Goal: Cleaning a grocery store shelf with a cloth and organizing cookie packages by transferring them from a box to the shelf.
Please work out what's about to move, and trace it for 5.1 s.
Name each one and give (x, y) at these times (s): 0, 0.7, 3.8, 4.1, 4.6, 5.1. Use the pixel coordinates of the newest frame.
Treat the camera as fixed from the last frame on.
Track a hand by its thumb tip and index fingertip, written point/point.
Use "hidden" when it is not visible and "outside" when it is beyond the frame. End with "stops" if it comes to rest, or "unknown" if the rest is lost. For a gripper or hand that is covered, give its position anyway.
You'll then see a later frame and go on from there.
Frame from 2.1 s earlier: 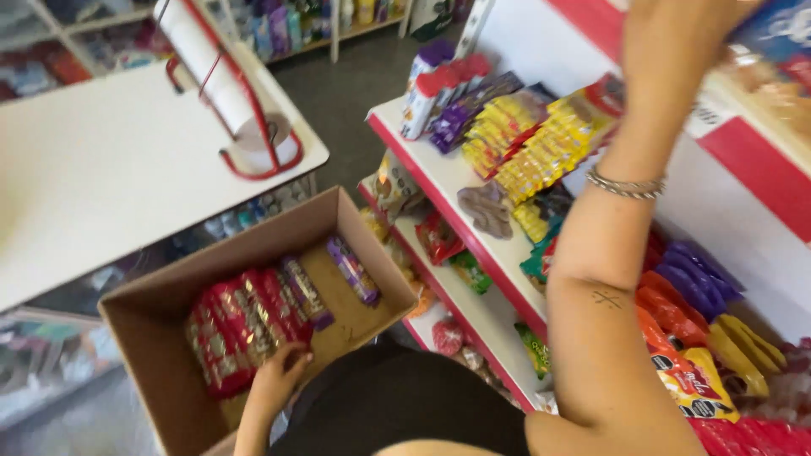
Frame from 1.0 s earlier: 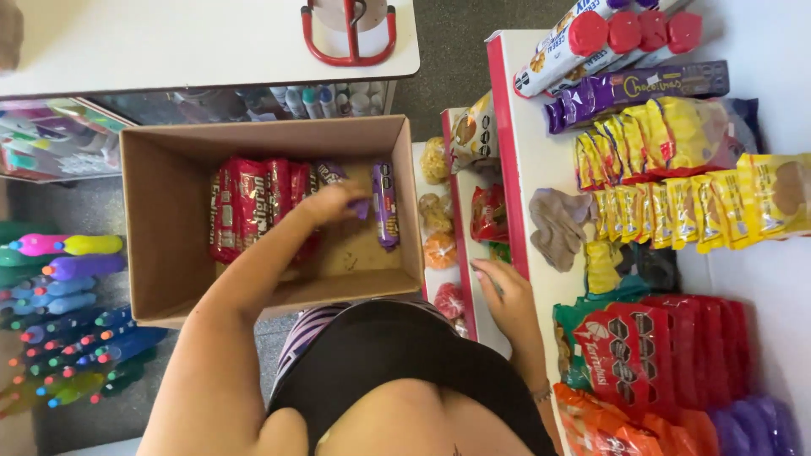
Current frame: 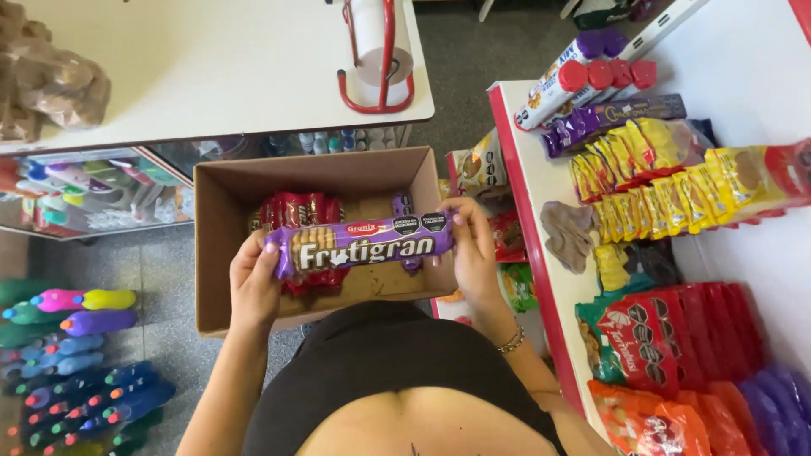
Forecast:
purple Frutigran cookie pack: (361, 244) (382, 240) hidden hidden hidden hidden
purple Frutigran cookie pack: (404, 210) (404, 210) (404, 210) (402, 222) (378, 235) (367, 225)
left hand: (270, 243)/(274, 260) (292, 224)/(302, 241) (322, 278)/(322, 273) (318, 288)/(319, 279) (308, 298)/(312, 291) (303, 246)/(300, 213)
right hand: (460, 213)/(447, 222) (482, 224)/(459, 226) (434, 143)/(428, 103) (389, 232)/(397, 228) (359, 236)/(384, 217) (419, 218)/(397, 199)

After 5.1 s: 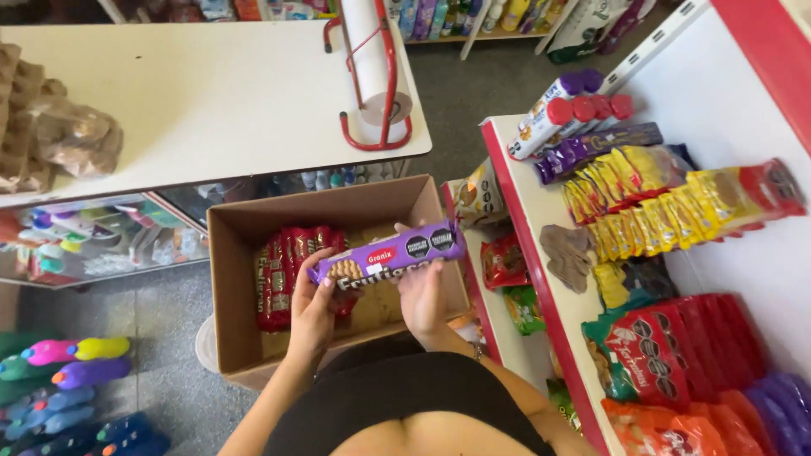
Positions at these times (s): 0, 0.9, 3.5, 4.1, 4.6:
purple Frutigran cookie pack: (387, 256) (412, 278) hidden hidden hidden
red Frutigran cookie pack: (298, 263) (298, 263) (298, 263) (295, 272) (405, 279)
left hand: (329, 278)/(323, 247) (329, 275)/(337, 269) (296, 287)/(299, 288) (326, 278)/(290, 264) (389, 320)/(396, 266)
right hand: (438, 248)/(414, 230) (499, 261)/(485, 260) unknown

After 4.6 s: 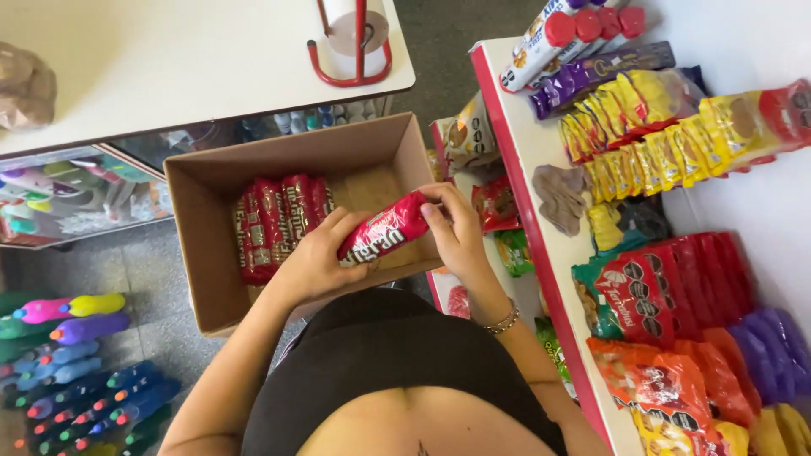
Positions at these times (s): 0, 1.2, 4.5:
left hand: (368, 272)/(374, 216) (289, 218)/(307, 241) (344, 278)/(342, 265)
right hand: (426, 204)/(416, 194) (495, 203)/(487, 222) unknown

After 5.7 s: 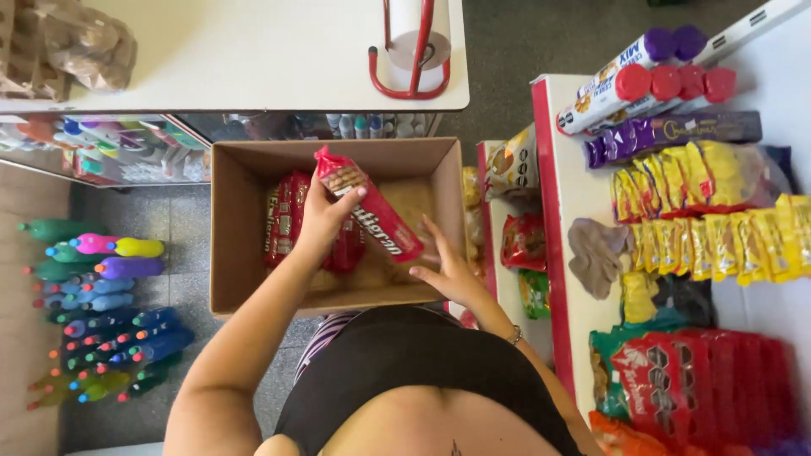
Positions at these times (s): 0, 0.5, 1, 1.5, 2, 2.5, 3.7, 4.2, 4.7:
red Frutigran cookie pack: (369, 208) (367, 232) (382, 242) (383, 247) (384, 246) (374, 231) outside outside hidden
left hand: (365, 193)/(343, 168) (306, 236)/(308, 215) (293, 248)/(318, 224) (283, 240)/(297, 232) (259, 230)/(302, 236) (302, 239)/(296, 216) unknown
right hand: (410, 272)/(421, 222) (436, 222)/(425, 224) (473, 227)/(464, 230) (501, 243)/(480, 255) (499, 244)/(480, 269) (488, 231)/(496, 203) outside outside unknown

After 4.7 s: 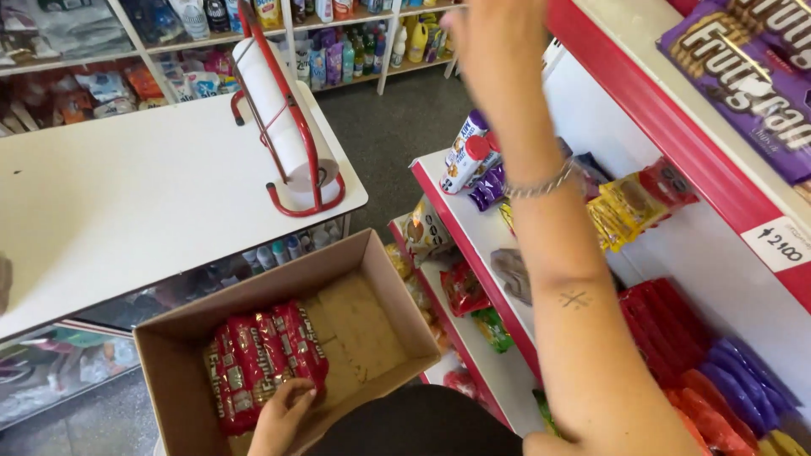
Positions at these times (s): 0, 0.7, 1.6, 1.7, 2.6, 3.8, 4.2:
red Frutigran cookie pack: (291, 348) (293, 341) (361, 348) (358, 352) (389, 339) (341, 332) (359, 338)
left hand: (312, 394)/(314, 388) (323, 373)/(327, 372) (288, 381)/(294, 346) (284, 380)/(288, 350) (294, 382)/(301, 349) (258, 347)/(263, 316) (268, 365)/(284, 337)

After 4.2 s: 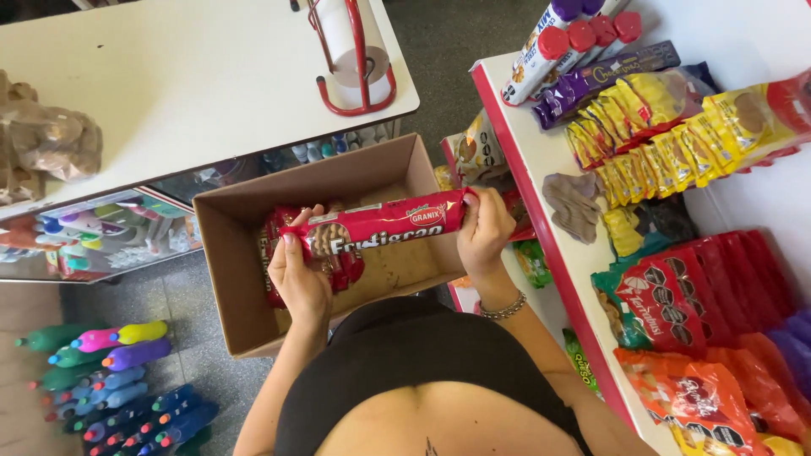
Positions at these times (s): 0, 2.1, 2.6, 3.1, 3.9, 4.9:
red Frutigran cookie pack: (288, 229) (288, 229) (288, 229) (286, 235) (376, 251) (379, 232)
left hand: (287, 233)/(304, 212) (294, 256)/(303, 249) (315, 278)/(307, 271) (310, 247)/(269, 226) (364, 289)/(363, 229) (289, 232)/(306, 229)

